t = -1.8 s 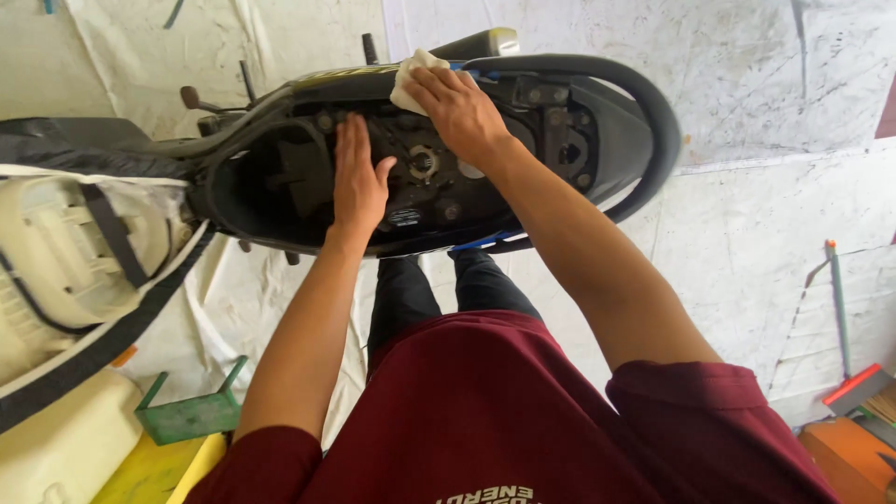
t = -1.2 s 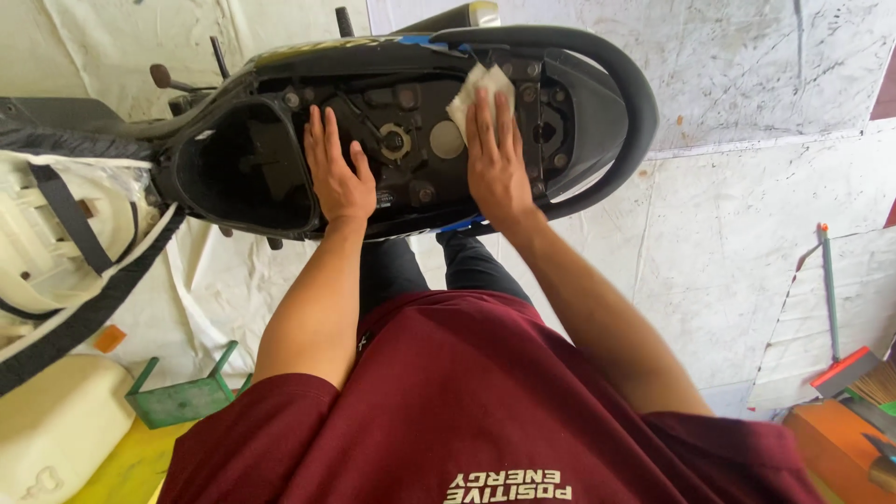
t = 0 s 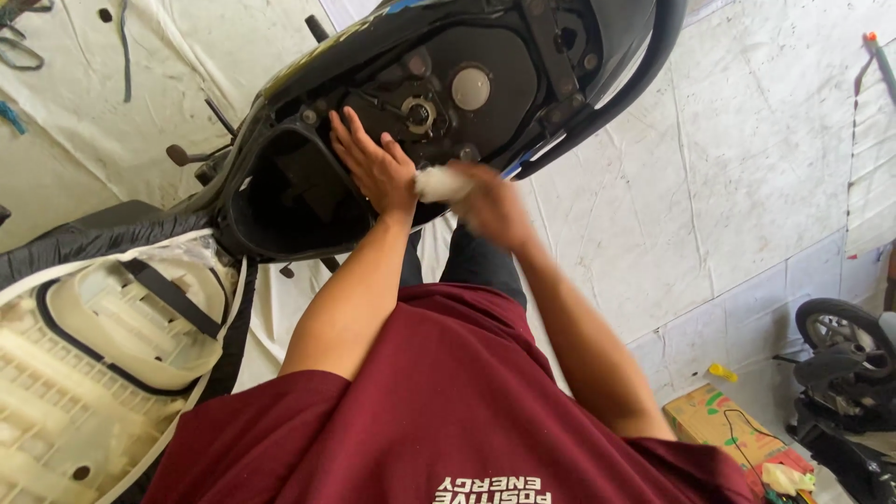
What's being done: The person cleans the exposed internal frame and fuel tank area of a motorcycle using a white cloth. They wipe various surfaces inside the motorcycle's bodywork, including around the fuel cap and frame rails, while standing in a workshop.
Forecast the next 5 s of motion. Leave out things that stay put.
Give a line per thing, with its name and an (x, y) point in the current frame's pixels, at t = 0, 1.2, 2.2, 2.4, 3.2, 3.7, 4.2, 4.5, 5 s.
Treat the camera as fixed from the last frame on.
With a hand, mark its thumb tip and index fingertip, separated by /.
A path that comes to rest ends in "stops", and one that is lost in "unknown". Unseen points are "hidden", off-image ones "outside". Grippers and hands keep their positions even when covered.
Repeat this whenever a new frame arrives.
white cloth: (441, 183) (392, 241) (428, 150) (378, 90) (410, 104) (458, 165) (494, 137) outside (326, 107)
left hand: (384, 134)/(348, 107) (305, 270)/(309, 250) (425, 145)/(413, 138) (399, 113)/(368, 98) (416, 120)/(399, 88) (439, 165)/(420, 154) (345, 197)/(345, 186) (308, 231)/(315, 219) (289, 257)/(297, 241)
right hand: (476, 199)/(455, 166) (385, 268)/(371, 268) (598, 139)/(582, 113) (659, 89)/(640, 60) (707, 69)/(690, 45) (521, 227)/(517, 165) (509, 158)/(510, 124) (546, 29)/outside (351, 113)/(305, 94)

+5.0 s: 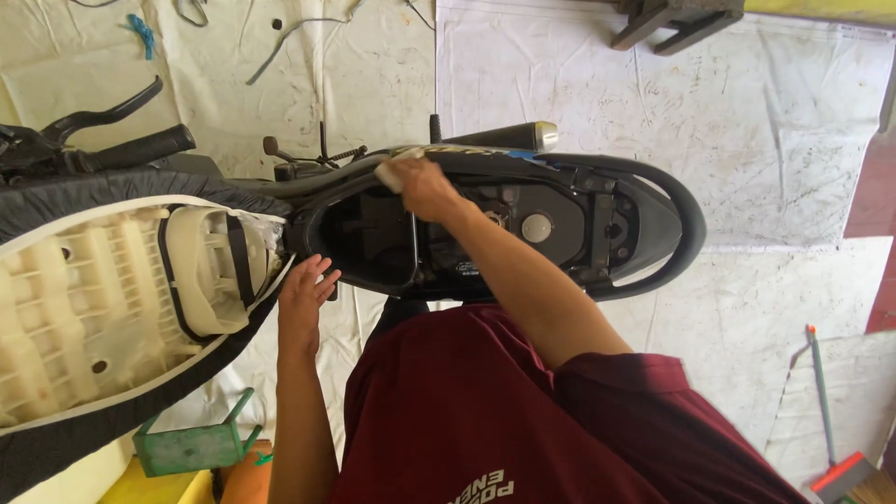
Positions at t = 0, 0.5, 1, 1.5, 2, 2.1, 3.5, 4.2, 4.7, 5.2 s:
white cloth: (395, 174) (530, 193) (530, 256) (420, 212) (466, 297) (472, 291) (466, 293) (480, 281) (457, 274) (493, 213)
left hand: (308, 266)/(317, 256) (326, 251)/(334, 241) (321, 274)/(334, 262) (295, 301)/(309, 287) (302, 309)/(317, 294) (304, 309)/(318, 294) (325, 314)/(337, 299) (389, 285)/(394, 280) (396, 261)/(402, 257) (377, 258)/(387, 252)
right hand: (409, 187)/(386, 157) (549, 202)/(527, 185) (514, 292)/(530, 254) (433, 240)/(416, 209) (480, 295)/(463, 281) (486, 294)/(473, 277) (459, 317)/(451, 293) (505, 289)/(505, 274) (478, 274)/(470, 246) (510, 229)/(485, 219)

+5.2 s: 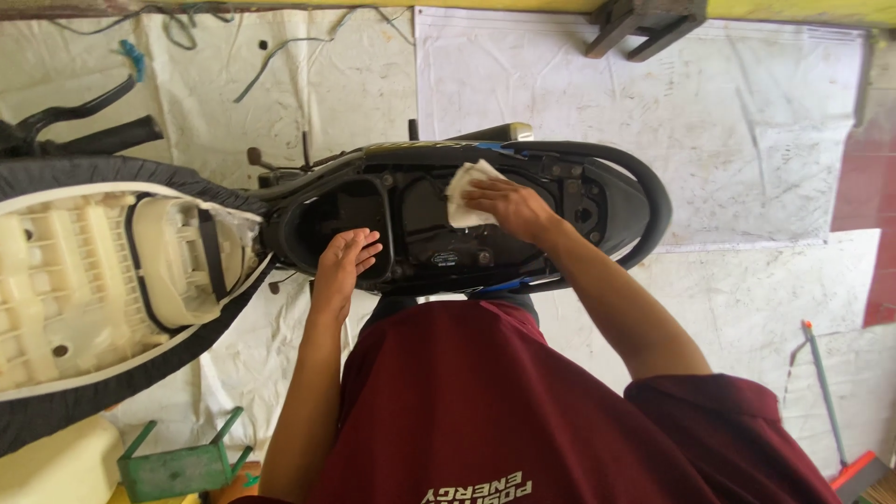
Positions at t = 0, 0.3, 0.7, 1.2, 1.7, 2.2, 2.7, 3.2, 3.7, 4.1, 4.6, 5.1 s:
white cloth: (472, 193) (540, 217) (417, 305) (445, 273) (396, 249) (402, 285) (379, 275) (406, 281) (392, 257) (446, 259) (397, 269) (411, 254)
left hand: (358, 232)/(369, 230) (358, 229)/(369, 228) (378, 272)/(388, 257) (337, 273)/(338, 264) (305, 293)/(310, 283) (300, 293)/(307, 286) (300, 287)/(310, 280) (292, 290)/(301, 282) (303, 294)/(312, 286) (286, 302)/(298, 293) (305, 294)/(315, 285) (310, 281)/(320, 274)
right hand: (489, 207)/(465, 199) (544, 239)/(527, 224) (439, 298)/(426, 270) (461, 281)/(466, 263) (402, 242)/(392, 227) (407, 270)/(400, 258) (390, 266)/(384, 255) (423, 271)/(413, 254) (392, 278)/(387, 254) (453, 268)/(449, 241) (409, 276)/(401, 247) (425, 255)/(416, 235)

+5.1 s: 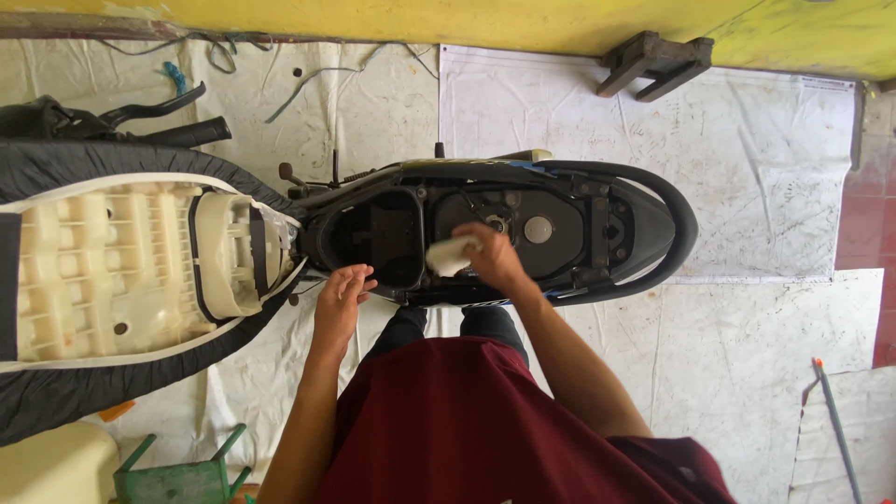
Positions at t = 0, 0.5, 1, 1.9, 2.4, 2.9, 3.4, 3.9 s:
white cloth: (451, 253) (447, 194) (447, 250) (435, 241) (520, 258) (458, 234) (421, 216) (425, 243)
left hand: (359, 272)/(366, 268) (349, 274)/(357, 272) (369, 258)/(377, 254) (343, 280)/(351, 275) (343, 276)/(353, 274) (352, 272)/(362, 269) (302, 315)/(310, 310) (329, 303)/(337, 298)
right hand: (464, 254)/(455, 236) (453, 224)/(435, 191) (463, 275)/(439, 252) (437, 273)/(420, 242) (532, 269)/(521, 261) (470, 248)/(463, 229) (425, 243)/(419, 201) (432, 266)/(425, 237)

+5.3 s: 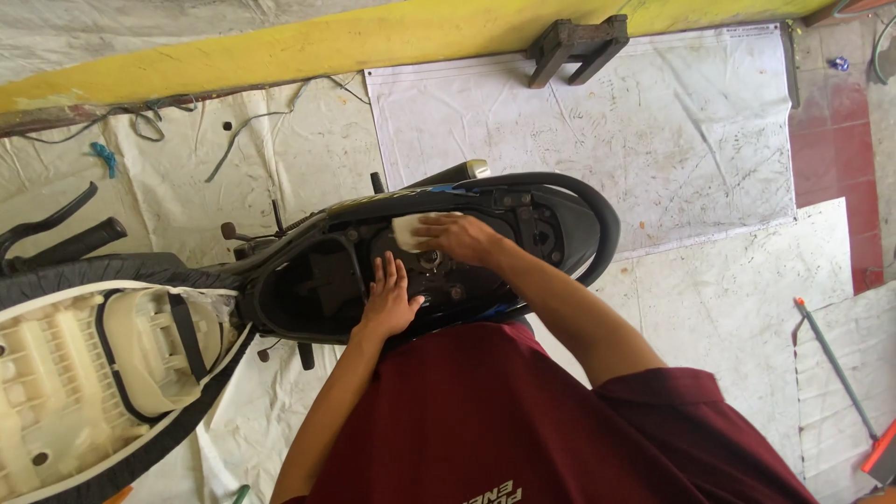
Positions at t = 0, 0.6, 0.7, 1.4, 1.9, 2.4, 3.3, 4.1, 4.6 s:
white cloth: (413, 232) (502, 254) (470, 271) (472, 244) (369, 360) (346, 363) (462, 228) (461, 213) (479, 231)
left hand: (422, 298)/(397, 259) (419, 315)/(408, 272) (416, 319)/(405, 275) (316, 330)/(319, 316) (357, 356)/(350, 309) (355, 360)/(356, 345) (377, 297)/(376, 286) (440, 261)/(429, 248) (377, 292)/(379, 277)
right hand: (436, 245)/(414, 244) (498, 285)/(486, 259) (473, 299)/(453, 275) (457, 287)/(457, 245) (391, 349)/(375, 319) (346, 384)/(337, 320) (477, 241)/(455, 229) (486, 224)/(455, 210) (494, 250)/(476, 229)

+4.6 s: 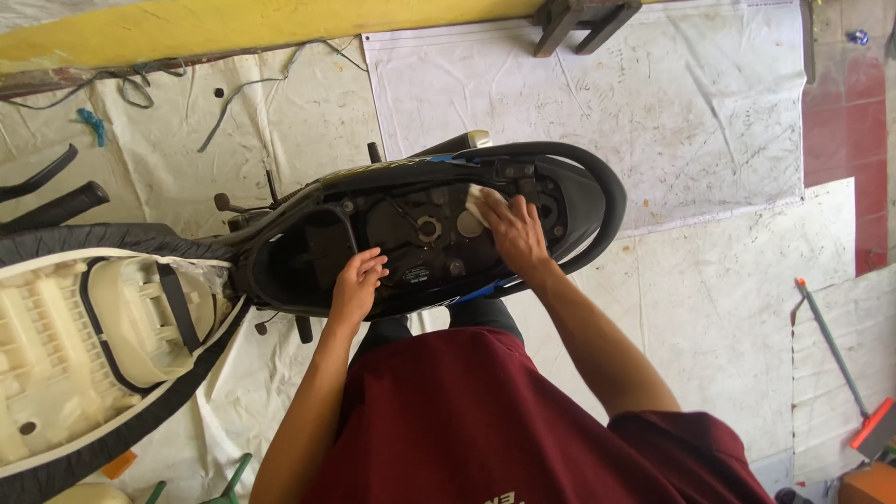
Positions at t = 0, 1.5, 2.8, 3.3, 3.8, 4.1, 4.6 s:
white cloth: (482, 204) (361, 209) (341, 276) (360, 204) (377, 267) (385, 199) (386, 268)
left hand: (377, 265)/(379, 249) (278, 316)/(286, 301) (335, 279)/(334, 263) (371, 231)/(348, 201) (362, 278)/(355, 249) (379, 224)/(367, 188) (376, 285)/(356, 264)
right hand: (496, 224)/(479, 202) (367, 232)/(359, 208) (427, 246)/(436, 212) (467, 241)/(477, 211) (471, 233)/(472, 198) stops

